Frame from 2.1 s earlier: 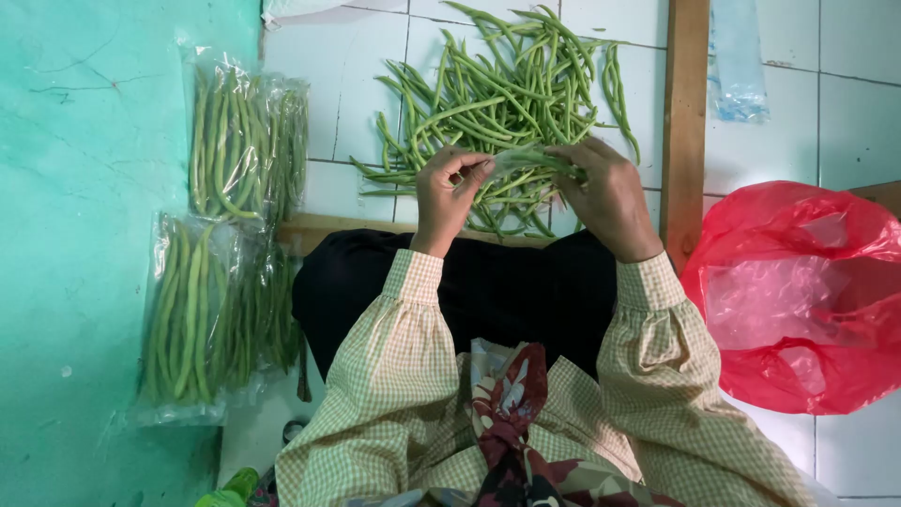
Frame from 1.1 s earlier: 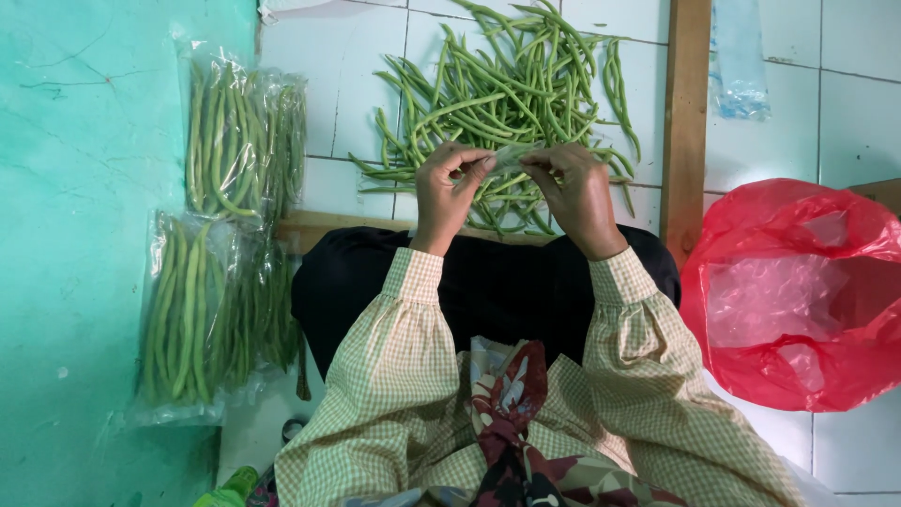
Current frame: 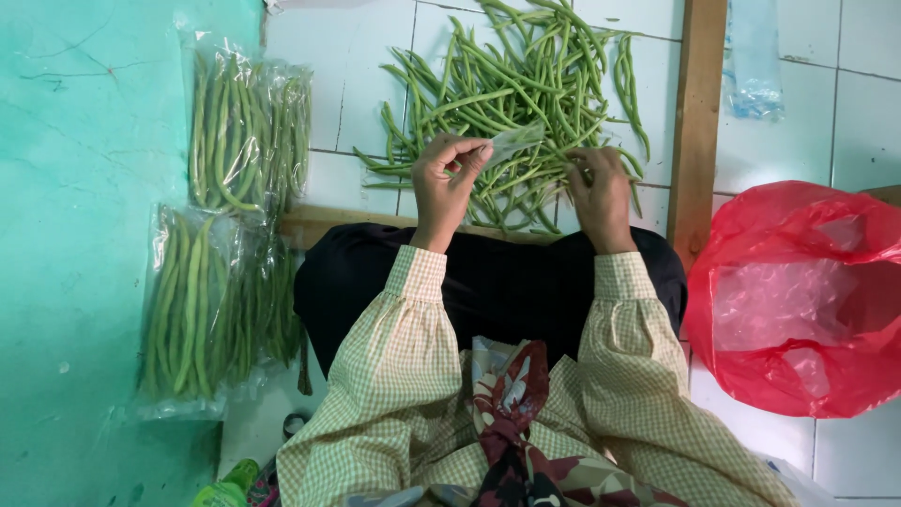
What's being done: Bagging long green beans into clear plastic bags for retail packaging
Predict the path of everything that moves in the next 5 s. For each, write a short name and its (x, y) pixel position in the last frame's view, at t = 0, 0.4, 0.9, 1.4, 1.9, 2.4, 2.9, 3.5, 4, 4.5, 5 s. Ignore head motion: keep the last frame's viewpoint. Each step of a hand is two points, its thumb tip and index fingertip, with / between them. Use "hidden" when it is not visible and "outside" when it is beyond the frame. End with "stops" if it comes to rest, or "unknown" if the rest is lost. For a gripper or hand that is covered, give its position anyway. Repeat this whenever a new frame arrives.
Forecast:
clear plastic bag of green beans: (512, 146) (525, 155) (516, 156) (525, 153) (517, 146) (516, 148) (508, 145) (506, 148) (507, 147) (509, 147) (518, 165)
green bean: (566, 159) (550, 146) (526, 152) hidden hidden hidden hidden hidden hidden hidden hidden
long green bean: hidden hidden hidden hidden hidden hidden (542, 199) (660, 137) (681, 148) (585, 155) (556, 165)
right hand: (567, 167)/(566, 155) (576, 146)/(573, 145) (543, 164)/(532, 152) (570, 150)/(567, 141) (549, 145)/(547, 131) (507, 199)/(504, 189) (545, 201)/(548, 193) (659, 188)/(653, 175) (643, 175)/(640, 160) (645, 179)/(640, 168) (615, 162)/(613, 165)

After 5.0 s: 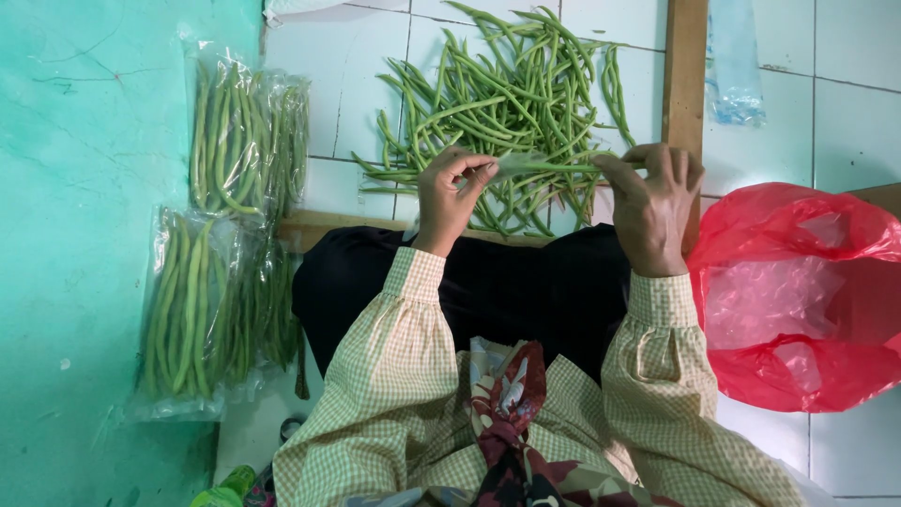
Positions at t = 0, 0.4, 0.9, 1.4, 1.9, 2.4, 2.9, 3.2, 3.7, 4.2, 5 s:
clear plastic bag of green beans: (512, 168) (511, 183) (515, 181) (576, 195) (622, 244) (606, 257) (602, 265) (590, 263) (592, 265) (586, 266) (539, 235)
left hand: (496, 164)/(494, 160) (504, 170)/(503, 164) (492, 173)/(492, 169) (591, 255)/(589, 238) (576, 317)/(563, 284) (561, 318)/(543, 308) (556, 311)/(550, 312) (543, 305)/(533, 296) (545, 306)/(535, 284) (552, 311)/(540, 286) (514, 264)/(516, 245)
right hand: (605, 164)/(604, 167) (525, 188)/(518, 173) (536, 174)/(536, 164) (529, 245)/(534, 214) (614, 272)/(616, 227) (562, 312)/(578, 261) (570, 307)/(575, 300) (571, 299)/(575, 292) (587, 290)/(583, 282) (572, 294)/(577, 283) (572, 235)/(558, 244)

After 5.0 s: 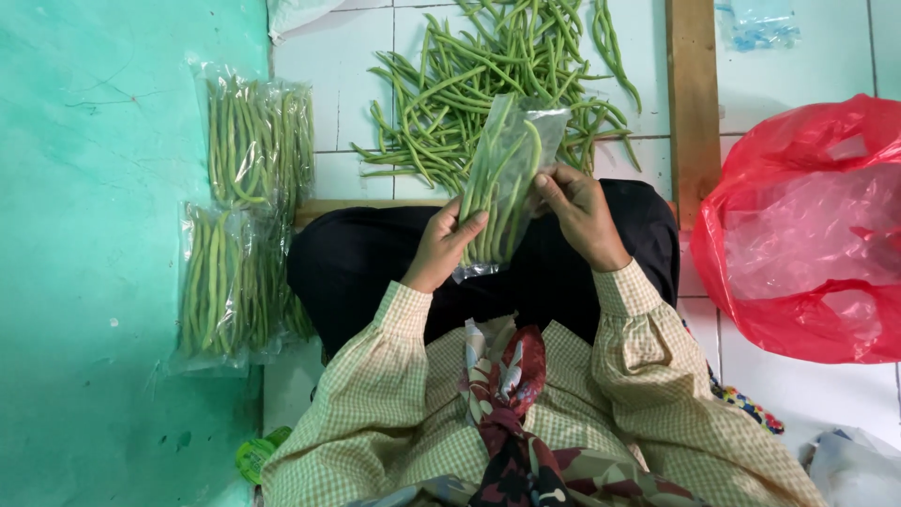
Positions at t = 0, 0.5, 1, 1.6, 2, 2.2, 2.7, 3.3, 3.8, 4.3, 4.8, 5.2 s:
clear plastic bag of green beans: (507, 180) (442, 114) (455, 106) (415, 102) (387, 102) (386, 103) (398, 105) (419, 111) (465, 112) (502, 137) (496, 143) (491, 149)
green bean: hidden hidden hidden hidden hidden (501, 183) (540, 155) (563, 147) (574, 101) (525, 115) hidden hidden
left hand: (486, 212)/(489, 194) (432, 139)/(435, 121) (437, 126)/(446, 112) (409, 118)/(408, 97) (384, 131)/(379, 114) (383, 130)/(376, 112) (390, 119)/(391, 104) (406, 130)/(409, 111) (441, 147)/(448, 131) (465, 166)/(475, 154) (474, 170)/(481, 154) (474, 169)/(482, 155)
right hand: (537, 175)/(528, 187) (536, 107)/(530, 97) (468, 172)/(471, 170) (512, 136)/(511, 128) (497, 196)/(499, 187) (499, 189)/(501, 180) (582, 140)/(568, 139) (549, 179)/(552, 175) (604, 117)/(595, 96) (559, 96)/(570, 84) (529, 113)/(524, 107) (515, 121)/(505, 114)

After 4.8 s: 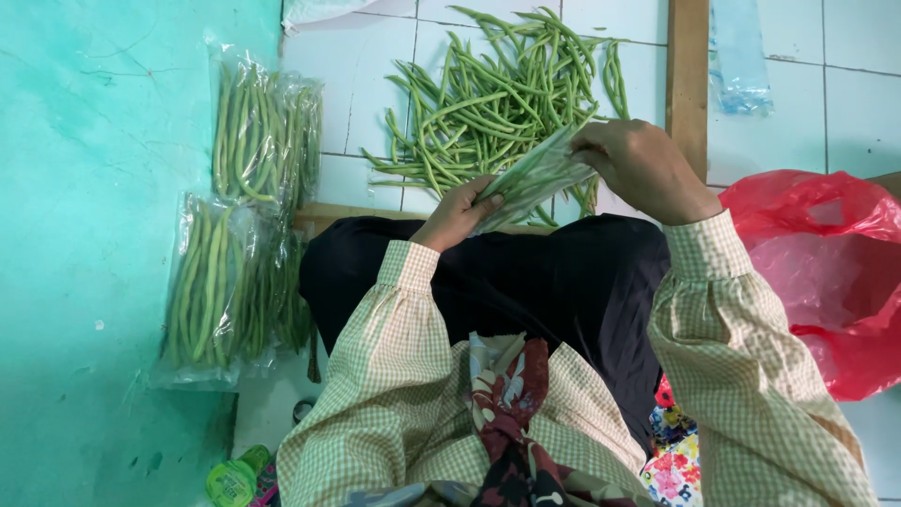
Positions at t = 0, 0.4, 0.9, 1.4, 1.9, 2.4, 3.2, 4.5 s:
clear plastic bag of green beans: (535, 176) (530, 181) (528, 191) (504, 162) (483, 162) (492, 164) (498, 167) (500, 169)
left hand: (504, 198)/(511, 183) (504, 198)/(512, 184) (508, 203)/(516, 189) (482, 177)/(492, 156) (500, 181)/(479, 161) (501, 166)/(489, 162) (494, 181)/(485, 172) (499, 180)/(493, 172)
right hand: (579, 155)/(575, 148) (567, 161)/(557, 152) (553, 180)/(552, 182) (588, 119)/(583, 107) (498, 217)/(498, 207) (496, 213)/(500, 208) (522, 182)/(509, 194) (510, 195)/(511, 195)

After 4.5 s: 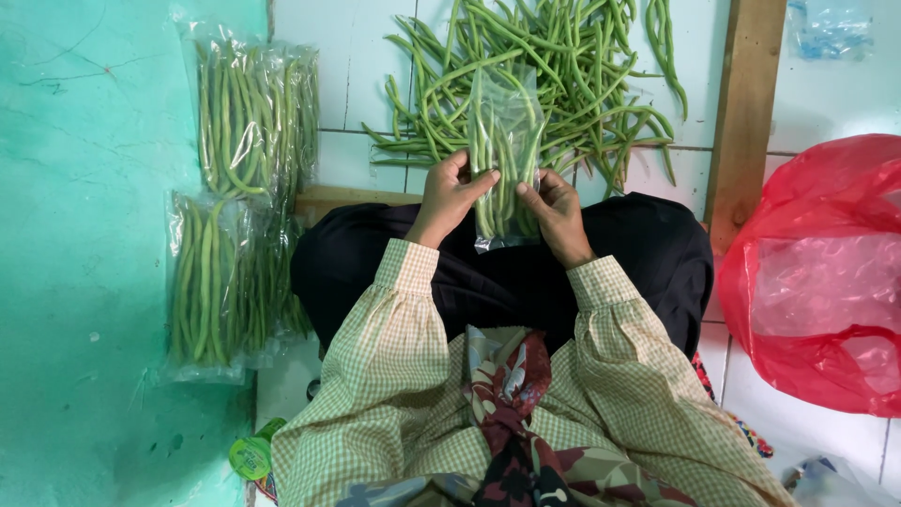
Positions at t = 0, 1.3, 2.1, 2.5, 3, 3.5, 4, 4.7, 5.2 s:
clear plastic bag of green beans: (504, 155) (506, 161) (478, 185) (469, 186) (462, 185) (340, 164) (145, 118) (181, 115) (173, 106)
left hand: (501, 171)/(495, 160) (509, 173)/(500, 152) (481, 149)/(472, 133) (453, 138)/(444, 145) (412, 160)/(418, 169) (278, 202)/(254, 183) (220, 204)/(122, 214) (193, 214)/(176, 195) (169, 178)/(162, 163)
right hand: (517, 185)/(519, 183) (494, 198)/(502, 188) (473, 234)/(487, 233) (490, 220)/(495, 215) (517, 207)/(514, 195) (418, 128)/(419, 111) (187, 34)/outside (231, 98)/(190, 58) (236, 103)/(192, 58)

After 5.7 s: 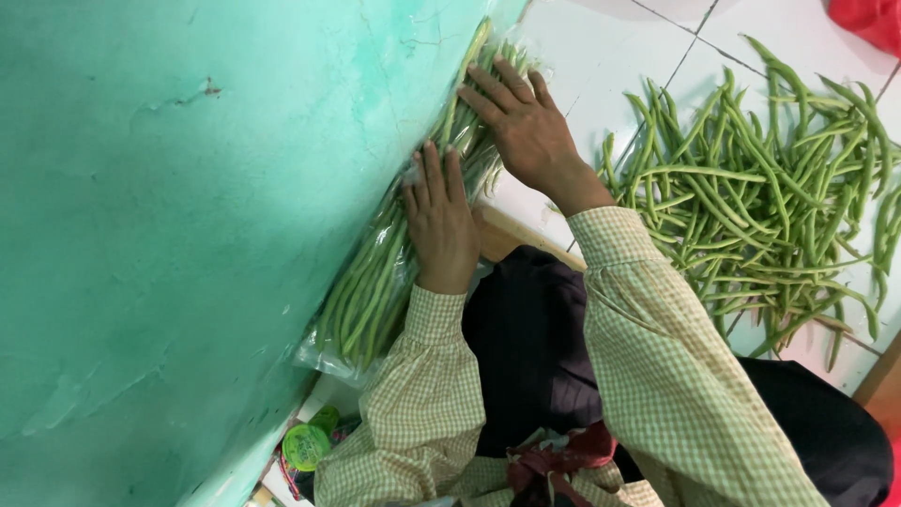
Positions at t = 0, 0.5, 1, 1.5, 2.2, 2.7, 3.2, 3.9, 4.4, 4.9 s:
clear plastic bag of green beans: (467, 113) (477, 138) stops
empty clear plastic bag: hidden hidden hidden hidden hidden outside outside (836, 506) (809, 384) (755, 356)
left hand: (477, 200)/(449, 148) (495, 225)/(487, 169) (628, 348)/(645, 306) (666, 366)/(659, 345) outside outside outside (784, 439)/(803, 436) (753, 361)/(770, 308) (735, 328)/(730, 316)
right hand: (493, 119)/(460, 86) (564, 227)/(548, 182) (696, 352)/(706, 333) (717, 378)/(700, 375) outside (864, 494)/outside outside outside (843, 427)/(863, 419) (802, 368)/(832, 360)

